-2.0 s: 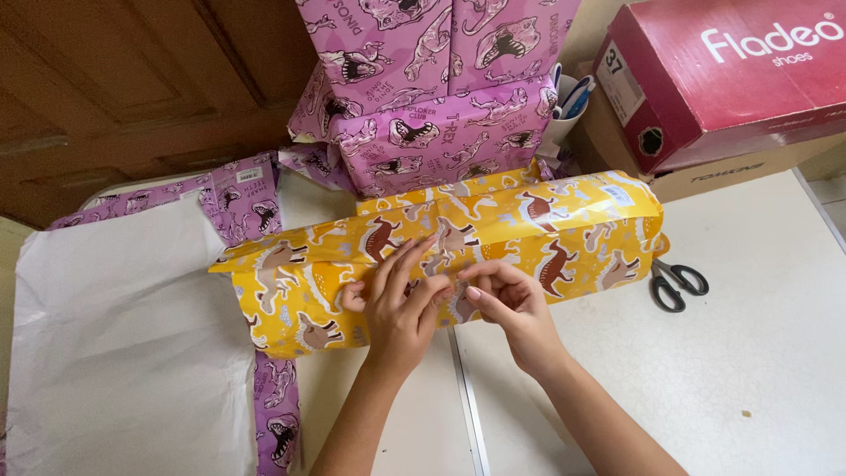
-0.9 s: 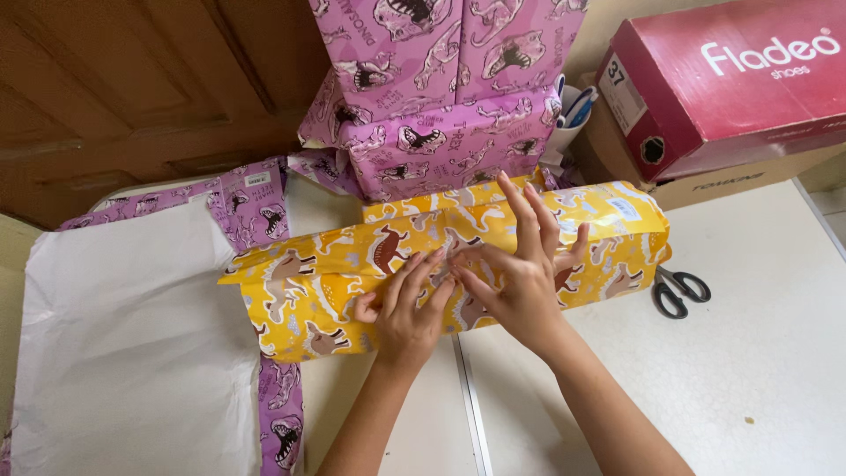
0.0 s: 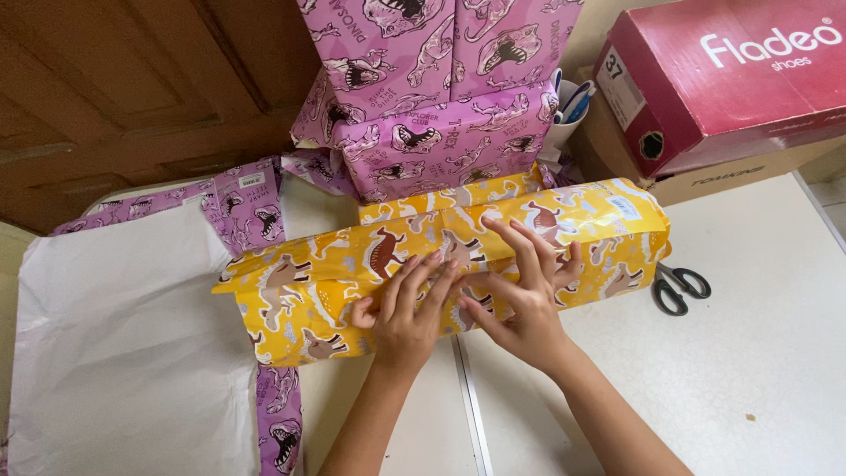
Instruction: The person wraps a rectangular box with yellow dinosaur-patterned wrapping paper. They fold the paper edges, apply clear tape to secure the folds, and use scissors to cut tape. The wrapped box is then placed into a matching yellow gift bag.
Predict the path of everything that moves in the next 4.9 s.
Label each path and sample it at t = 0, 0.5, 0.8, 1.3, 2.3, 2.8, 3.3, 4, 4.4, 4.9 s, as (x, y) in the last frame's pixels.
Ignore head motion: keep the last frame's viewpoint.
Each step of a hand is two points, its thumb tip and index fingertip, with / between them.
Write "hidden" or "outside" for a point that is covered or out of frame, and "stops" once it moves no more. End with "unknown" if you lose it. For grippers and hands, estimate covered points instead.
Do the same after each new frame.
long box in yellow dinosaur wrapping paper: (446, 270) (441, 268) (440, 270) (444, 269) (441, 269) (441, 270) (438, 266) (429, 271) (438, 294) (453, 300)
left hand: (440, 288)/(449, 262) (438, 287)/(449, 262) (435, 289)/(449, 263) (438, 289)/(447, 273) (437, 285)/(464, 252) (434, 286)/(464, 250) (430, 280)/(460, 243) (456, 280)/(450, 269) (459, 322)/(451, 294) (352, 365)/(360, 348)
right hand: (460, 303)/(465, 286) (474, 292)/(473, 286) (470, 294)/(468, 279) (480, 271)/(514, 257) (473, 263)/(509, 268) (475, 265)/(503, 281) (466, 268)/(498, 280) (494, 321)/(509, 327) (468, 324)/(479, 320) (467, 327)/(467, 307)

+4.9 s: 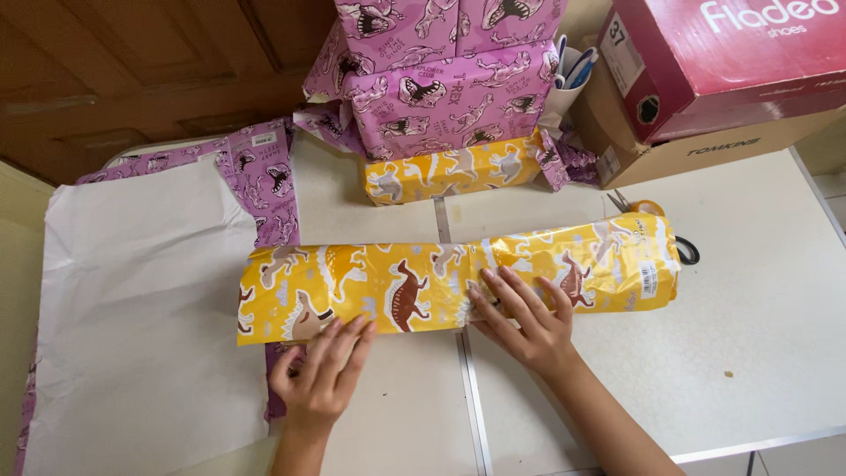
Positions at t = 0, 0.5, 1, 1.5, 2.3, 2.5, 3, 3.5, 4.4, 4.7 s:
long box in yellow dinosaur wrapping paper: (459, 280) (471, 280) (496, 265) (495, 275) (507, 297) (500, 292) (492, 288) (506, 279) (517, 282) (514, 277)
left hand: (356, 341)/(364, 324) (320, 354)/(307, 332) (323, 318)/(322, 309) (369, 375)/(358, 344) (326, 367)/(324, 361) (328, 368)/(327, 363) (395, 394)/(362, 347) (368, 358)/(372, 342) (371, 363)/(356, 335) (379, 356)/(365, 332)
right hand: (472, 308)/(473, 288) (495, 301)/(491, 278) (518, 247)/(499, 227) (496, 251)/(489, 229) (468, 374)/(447, 308) (473, 364)/(450, 304) (430, 368)/(430, 316) (413, 359)/(404, 312) (408, 351)/(404, 312) (410, 349)/(408, 308)

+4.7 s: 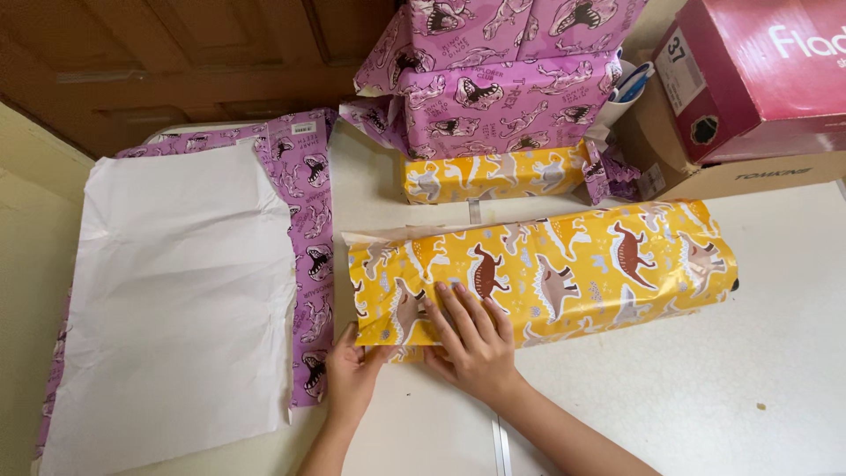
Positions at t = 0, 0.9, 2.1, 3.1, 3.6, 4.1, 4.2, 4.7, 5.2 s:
left hand: (394, 345)/(383, 320) (376, 336)/(355, 319) (394, 358)/(400, 327) (346, 279)/(356, 283) (356, 291)/(335, 282) (361, 300)/(365, 301) (359, 297)/(362, 305) (360, 289)/(362, 311) (375, 296)/(372, 294)
right hand: (429, 340)/(431, 299) (418, 340)/(425, 300) (416, 346)/(429, 336) (397, 277)/(414, 241) (377, 279)/(405, 267) (383, 283)/(405, 266) (386, 285)/(416, 270) (387, 275)/(409, 268) (383, 280)/(403, 264)

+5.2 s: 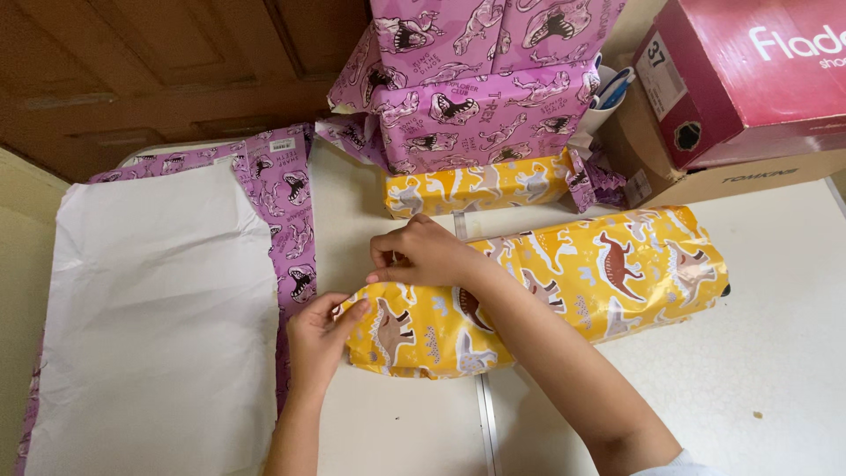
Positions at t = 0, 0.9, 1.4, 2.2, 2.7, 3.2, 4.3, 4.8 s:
left hand: (364, 300)/(360, 299) (340, 301)/(336, 303) (374, 308)/(355, 285) (369, 301)/(358, 301) (412, 342)/(382, 297) (409, 342)/(389, 290) (387, 334)/(371, 293) (358, 337)/(355, 307)
right hand: (370, 284)/(390, 267) (371, 284)/(367, 260) (371, 283)/(376, 272) (384, 281)/(389, 272) (365, 260)/(368, 253) (363, 264)/(372, 259) (411, 260)/(413, 253) (428, 357)/(430, 331)

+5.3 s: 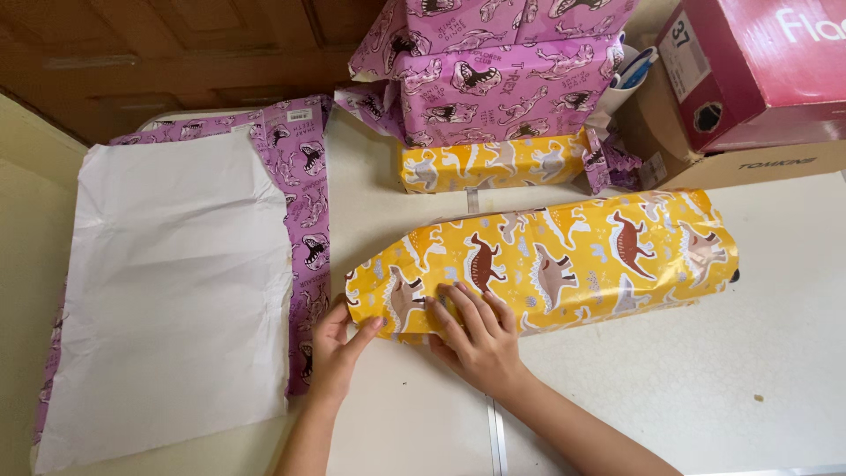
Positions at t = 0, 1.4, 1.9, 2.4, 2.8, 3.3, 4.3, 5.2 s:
left hand: (379, 322)/(377, 304) (392, 326)/(383, 309) (373, 365)/(371, 355) (313, 294)/(373, 283) (322, 281)/(363, 259) (357, 267)/(361, 258) (360, 266)/(361, 266) (359, 282)/(337, 257)
right hand: (432, 332)/(434, 298) (434, 340)/(443, 301) (444, 352)/(452, 302) (445, 351)/(447, 298) (444, 350)/(447, 299) (414, 269)/(429, 233) (406, 257)/(411, 245) (404, 266)/(401, 254)

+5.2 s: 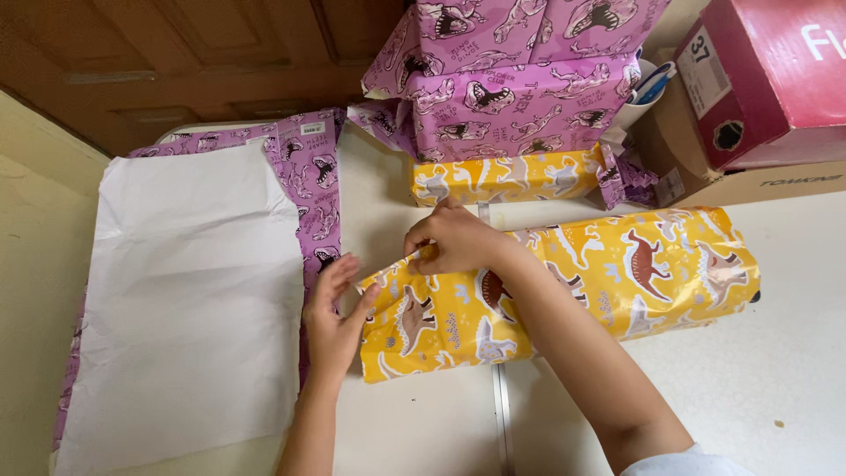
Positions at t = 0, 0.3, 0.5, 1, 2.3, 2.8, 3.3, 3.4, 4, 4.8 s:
left hand: (371, 287)/(350, 262) (397, 298)/(392, 295) (396, 301)/(393, 295) (371, 306)/(372, 307) (377, 317)/(360, 292) (370, 314)/(359, 297) (370, 300)/(355, 287) (389, 295)/(378, 276) (382, 286)/(393, 295) (405, 276)/(412, 271)
right hand: (416, 273)/(413, 260) (404, 268)/(426, 269) (406, 265)/(425, 265) (412, 257)/(407, 251) (406, 283)/(421, 277) (405, 284)/(427, 277) (403, 283)/(418, 275) (402, 280)/(419, 273) (405, 273)/(427, 266) (398, 269)/(437, 276)

